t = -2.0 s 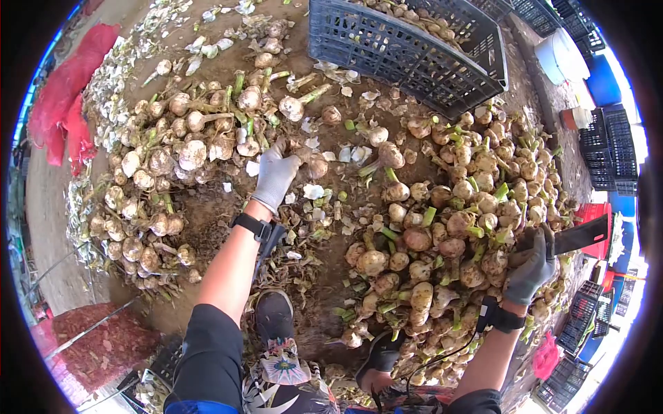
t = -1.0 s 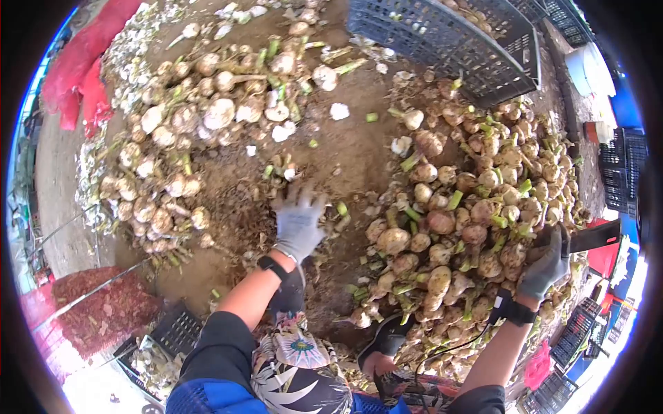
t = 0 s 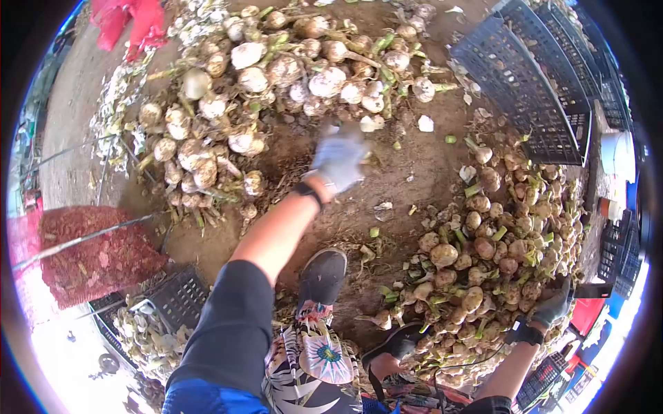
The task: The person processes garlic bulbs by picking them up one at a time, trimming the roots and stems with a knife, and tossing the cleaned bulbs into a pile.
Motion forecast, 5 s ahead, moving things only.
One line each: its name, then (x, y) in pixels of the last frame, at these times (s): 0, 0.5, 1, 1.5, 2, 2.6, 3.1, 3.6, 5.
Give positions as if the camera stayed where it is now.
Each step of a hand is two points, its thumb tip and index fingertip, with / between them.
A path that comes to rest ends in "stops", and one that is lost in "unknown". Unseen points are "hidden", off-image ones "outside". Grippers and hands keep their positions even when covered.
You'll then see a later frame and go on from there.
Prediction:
cleaver knife: (592, 291) (593, 289) (592, 287) (600, 286) (328, 238) (332, 235) (356, 243) (393, 225) (349, 233)
small garlic bulb: (249, 210) (249, 210) (249, 210) (249, 210) (307, 235) (316, 253) (317, 241) hidden hidden
garlic bulb with green stem: (254, 183) (254, 183) (254, 183) (254, 183) (254, 183) (254, 183) (254, 183) (254, 183) (314, 243)
left hand: (371, 166)/(371, 150) (351, 222)/(345, 204) (384, 247)/(393, 223) (255, 258)/(246, 245) (310, 248)/(303, 228) (321, 275)/(319, 245) (325, 273)/(335, 266) (266, 205)/(257, 176) (323, 272)/(326, 259)
right hand: (567, 279)/(561, 278) (567, 279)/(566, 275) (568, 277)/(564, 275) (569, 276)/(566, 279) (358, 263)/(357, 247) (356, 262)/(358, 253) (357, 268)/(366, 257) (363, 260)/(364, 254) (352, 261)/(354, 249)

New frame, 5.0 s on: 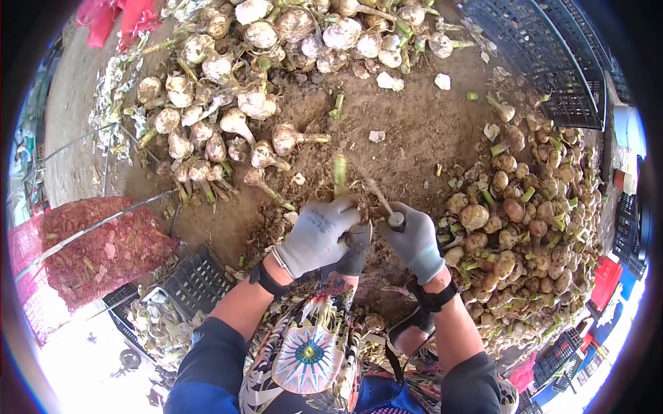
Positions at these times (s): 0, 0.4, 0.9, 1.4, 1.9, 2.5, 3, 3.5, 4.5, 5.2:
cleaver knife: (377, 193) (401, 177) (439, 134) (361, 213) (338, 222) (337, 235) (442, 170) (401, 179) (331, 227) (333, 234)
garlic bulb with green stem: (342, 203) (465, 256) (548, 237) stops
large garlic bulb: (285, 138) (285, 138) (355, 171) (356, 189) (358, 195) (361, 206) (365, 220) (458, 235) hidden hidden
garlic bulb with stem: (263, 155) (263, 155) (263, 155) (263, 155) (263, 155) (263, 155) (263, 155) (263, 155) (348, 201) (347, 206)
left hand: (351, 238)/(354, 223) (436, 266)/(451, 237) (354, 190)/(351, 162) (356, 219)/(355, 185) (330, 241)/(339, 186) (333, 249)/(343, 188) (346, 192)/(335, 170) (445, 267)/(454, 215) (348, 224)/(338, 185) (341, 242)/(333, 192)
right hand: (382, 224)/(383, 211) (411, 224)/(402, 214) (399, 182)/(393, 179) (395, 226)/(390, 205) (389, 236)/(385, 220) (391, 237)/(387, 227) (386, 215)/(377, 202) (415, 219)/(401, 219) (379, 236)/(373, 219) (380, 239)/(377, 220)

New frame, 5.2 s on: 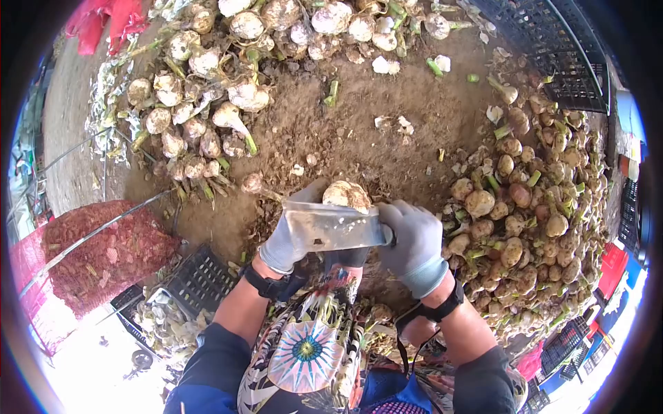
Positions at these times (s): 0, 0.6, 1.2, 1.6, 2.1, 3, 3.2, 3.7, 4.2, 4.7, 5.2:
cleaver knife: (331, 227) (403, 162) (400, 161) (414, 160) (341, 180) (354, 166) (424, 166) (356, 178) (436, 172) (360, 193) (302, 223)
garlic bulb with stem: (345, 197) (346, 191) (400, 211) hidden hidden hidden hidden hidden hidden hidden hidden
garlic bulb with long stem: (252, 183) (252, 183) (252, 183) (255, 184) (323, 195) (335, 226) (359, 218) (332, 211) hidden hidden hidden
whitish garlic bulb: hidden hidden hidden hidden hidden hidden hidden hidden hidden (291, 193) (326, 199)
brownish garlic bulb: hidden hidden hidden hidden hidden hidden hidden hidden hidden (299, 170) (358, 189)
left hand: (341, 235)/(331, 182) (322, 184)/(350, 177) (411, 270)/(413, 191) (268, 192)/(251, 172) (327, 220)/(329, 181) (350, 240)/(349, 206) (356, 221)/(364, 193) (340, 210)/(344, 201) (177, 174)/(160, 174) (291, 210)/(294, 186) (313, 229)/(304, 188)
right hand: (381, 230)/(377, 211) (369, 210)/(370, 193) (396, 219)/(400, 210) (385, 199)/(385, 192) (357, 209)/(358, 188) (385, 216)/(385, 196) (388, 207)/(375, 200) (379, 209)/(382, 194) (411, 213)/(412, 207) (353, 215)/(356, 200) (356, 233)/(350, 218)

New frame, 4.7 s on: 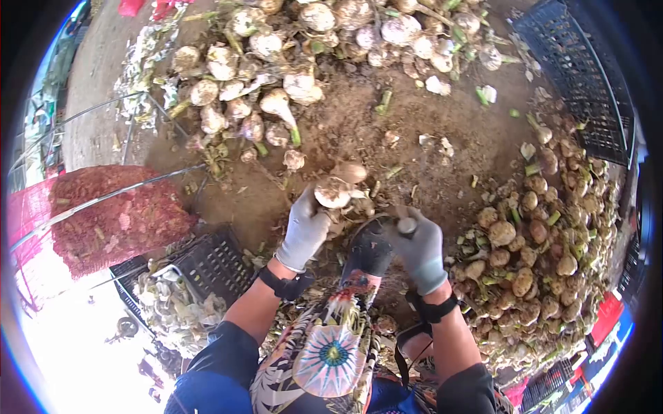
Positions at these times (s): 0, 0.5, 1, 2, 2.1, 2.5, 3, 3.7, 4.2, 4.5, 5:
cleaver knife: (400, 205) (342, 225) (426, 216) (485, 206) (489, 203) (452, 179) (373, 223) (384, 192) (453, 188) (371, 190) (347, 220)
whitish garlic bulb: (333, 193) (366, 205) (381, 254) hidden hidden hidden hidden hidden hidden hidden hidden
brownish garlic bulb: (350, 172) (406, 201) (406, 201) (401, 202) (400, 202) (400, 207) (393, 206) (392, 218) hidden hidden hidden
small garlic bulb: (294, 159) (294, 159) (294, 159) (294, 159) (294, 159) (294, 159) (294, 159) (294, 159) (294, 159) (340, 185) (362, 202)
left hand: (329, 210)/(336, 186) (348, 232)/(345, 190) (385, 266)/(386, 242) (432, 221)/(433, 183) (388, 216)/(388, 191) (403, 227)/(407, 199) (385, 240)/(384, 193) (384, 243)/(388, 241) (314, 177)/(291, 152) (337, 206)/(340, 185) (363, 234)/(354, 190)
right hand: (390, 226)/(394, 212) (393, 243)/(391, 228) (418, 235)/(422, 227) (447, 234)/(448, 225) (448, 225)/(450, 217) (413, 217)/(417, 203) (415, 245)/(415, 231) (414, 234)/(417, 220) (429, 225)/(430, 221) (388, 226)/(394, 215) (393, 237)/(391, 226)

